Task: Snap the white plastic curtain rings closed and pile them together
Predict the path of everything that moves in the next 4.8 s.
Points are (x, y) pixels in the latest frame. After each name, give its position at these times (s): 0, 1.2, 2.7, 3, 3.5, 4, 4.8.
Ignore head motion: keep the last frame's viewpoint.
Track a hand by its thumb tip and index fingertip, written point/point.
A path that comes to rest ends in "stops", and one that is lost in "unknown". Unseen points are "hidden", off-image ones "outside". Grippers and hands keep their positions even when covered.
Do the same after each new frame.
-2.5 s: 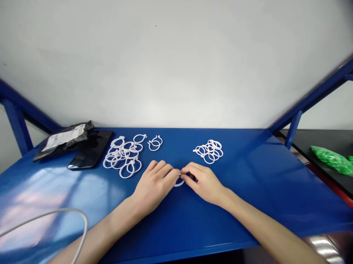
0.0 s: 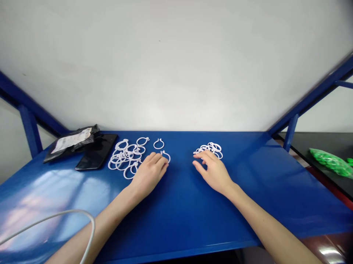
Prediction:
white plastic curtain ring: (165, 158) (183, 176) hidden hidden hidden hidden hidden
white plastic curtain ring: (159, 144) (159, 144) (185, 174) (184, 174) (185, 174) (185, 178) (208, 157)
left hand: (167, 163)/(167, 165) (181, 176)/(184, 176) (184, 185)/(188, 190) (178, 171)/(180, 168) (180, 173)/(182, 174) (181, 180)/(184, 180) (149, 152)/(146, 147)
right hand: (195, 161)/(193, 158) (184, 177)/(182, 180) (184, 171)/(182, 172) (185, 172)/(184, 174) (185, 175)/(182, 177) (185, 180)/(182, 183) (203, 154)/(202, 153)

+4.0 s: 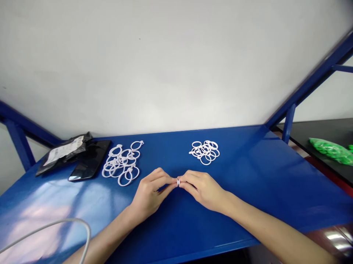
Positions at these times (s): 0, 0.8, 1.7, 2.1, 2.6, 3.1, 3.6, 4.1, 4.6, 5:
white plastic curtain ring: (179, 182) (203, 157) hidden hidden hidden hidden hidden hidden hidden hidden
white plastic curtain ring: (133, 155) hidden (178, 176) (178, 180) (179, 183) (180, 185) (180, 182) (190, 163) hidden hidden
white plastic curtain ring: (136, 145) (136, 145) (136, 145) (136, 145) (136, 145) (136, 145) (136, 145) (136, 145) (150, 148) (180, 175)
left hand: (176, 183)/(178, 183) (144, 156)/(140, 151) (175, 178)/(177, 176) (175, 177)/(177, 176) (176, 182)/(179, 184) (178, 184)/(180, 186) (178, 181)/(180, 183) (164, 159)/(166, 156) (151, 150)/(153, 151) (176, 174)/(177, 176)
right hand: (180, 183)/(177, 186) (199, 153)/(198, 153) (181, 172)/(181, 177) (180, 179)/(178, 181) (180, 185)/(179, 188) (182, 184)/(181, 189) (181, 181)/(181, 187) (188, 165)/(188, 166) (193, 160)/(191, 155) (185, 170)/(182, 168)

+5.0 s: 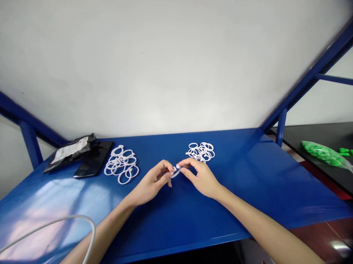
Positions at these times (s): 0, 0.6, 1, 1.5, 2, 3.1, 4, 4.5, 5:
white plastic curtain ring: (175, 172) (177, 176) (176, 175) (175, 176) (187, 160) hidden hidden hidden hidden
white plastic curtain ring: (125, 177) (125, 177) (125, 177) (125, 177) (125, 177) (145, 171) (174, 178) (174, 182) (196, 157)
left hand: (173, 171)/(173, 174) (176, 172)/(175, 174) (175, 173)/(175, 173) (176, 178)/(177, 178) (156, 163)/(157, 163) (146, 168)/(142, 172) (173, 176)/(174, 175) (175, 182)/(177, 185) (137, 162)/(138, 158)
right hand: (181, 168)/(178, 166) (178, 172)/(178, 174) (178, 172)/(177, 176) (178, 177)/(178, 181) (186, 161)/(186, 162) (177, 174)/(175, 170) (176, 176)/(174, 178) (177, 182)/(175, 187) (193, 154)/(191, 154)

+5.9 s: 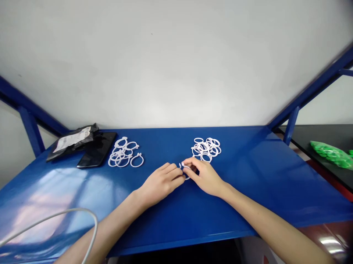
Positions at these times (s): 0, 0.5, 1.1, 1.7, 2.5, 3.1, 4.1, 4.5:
white plastic curtain ring: (137, 161) (137, 161) (137, 161) (137, 161) (145, 162) (181, 177) (183, 173) (190, 157)
left hand: (183, 179)/(184, 182) (179, 169)/(178, 168) (180, 171)/(183, 169) (180, 176)/(185, 177) (147, 155)/(149, 155) (178, 171)/(184, 171) (181, 176)/(185, 175) (165, 156)/(168, 150)
right hand: (183, 169)/(181, 166) (186, 164)/(185, 168) (184, 169)/(181, 172) (184, 177)/(184, 182) (201, 148)/(200, 146) (182, 174)/(182, 176) (184, 176)/(183, 180) (191, 161)/(190, 162)

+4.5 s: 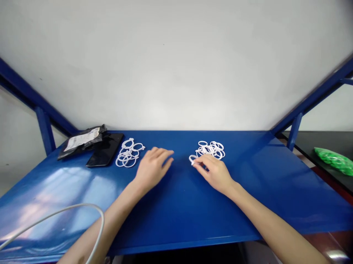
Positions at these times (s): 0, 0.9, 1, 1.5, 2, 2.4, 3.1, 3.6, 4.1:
white plastic curtain ring: (138, 147) (156, 151) (162, 153) (188, 171) (189, 174) (188, 172) hidden hidden hidden
white plastic curtain ring: (128, 144) (128, 144) (128, 144) (128, 144) (128, 144) (128, 144) (132, 144) (134, 144) (189, 168)
left hand: (170, 157)/(173, 152) (160, 152)/(160, 151) (165, 154)/(166, 154) (185, 171)/(184, 171) (188, 176)/(188, 178) (187, 174)/(189, 176) (139, 146)/(136, 150) (141, 144)/(139, 149) (180, 163)/(180, 171)
right hand: (195, 164)/(194, 164) (199, 159)/(198, 159) (201, 158)/(200, 158) (189, 172)/(186, 172) (189, 176)/(188, 181) (189, 173)/(188, 176) (201, 157)/(199, 156) (196, 162)/(194, 161) (194, 168)/(190, 166)

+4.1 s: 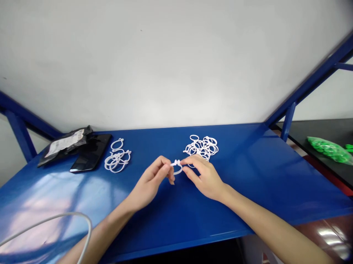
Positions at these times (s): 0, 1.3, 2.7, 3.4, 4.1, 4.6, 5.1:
white plastic curtain ring: (176, 168) (177, 175) hidden hidden hidden hidden hidden
white plastic curtain ring: (117, 144) (117, 144) (155, 148) (176, 172) (176, 176) (201, 151) hidden
white plastic curtain ring: hidden hidden hidden hidden hidden (121, 159) (152, 171)
left hand: (168, 163)/(169, 171) (177, 179)/(179, 182) (151, 151)/(150, 153) (176, 170)/(176, 172) (175, 176)/(177, 177) (121, 160)/(126, 160) (154, 165)/(153, 166)
right hand: (184, 167)/(180, 165) (180, 177)/(180, 184) (187, 160)/(184, 155) (180, 171)/(179, 174) (177, 178)/(177, 179) (196, 150)/(195, 147) (179, 171)/(177, 166)

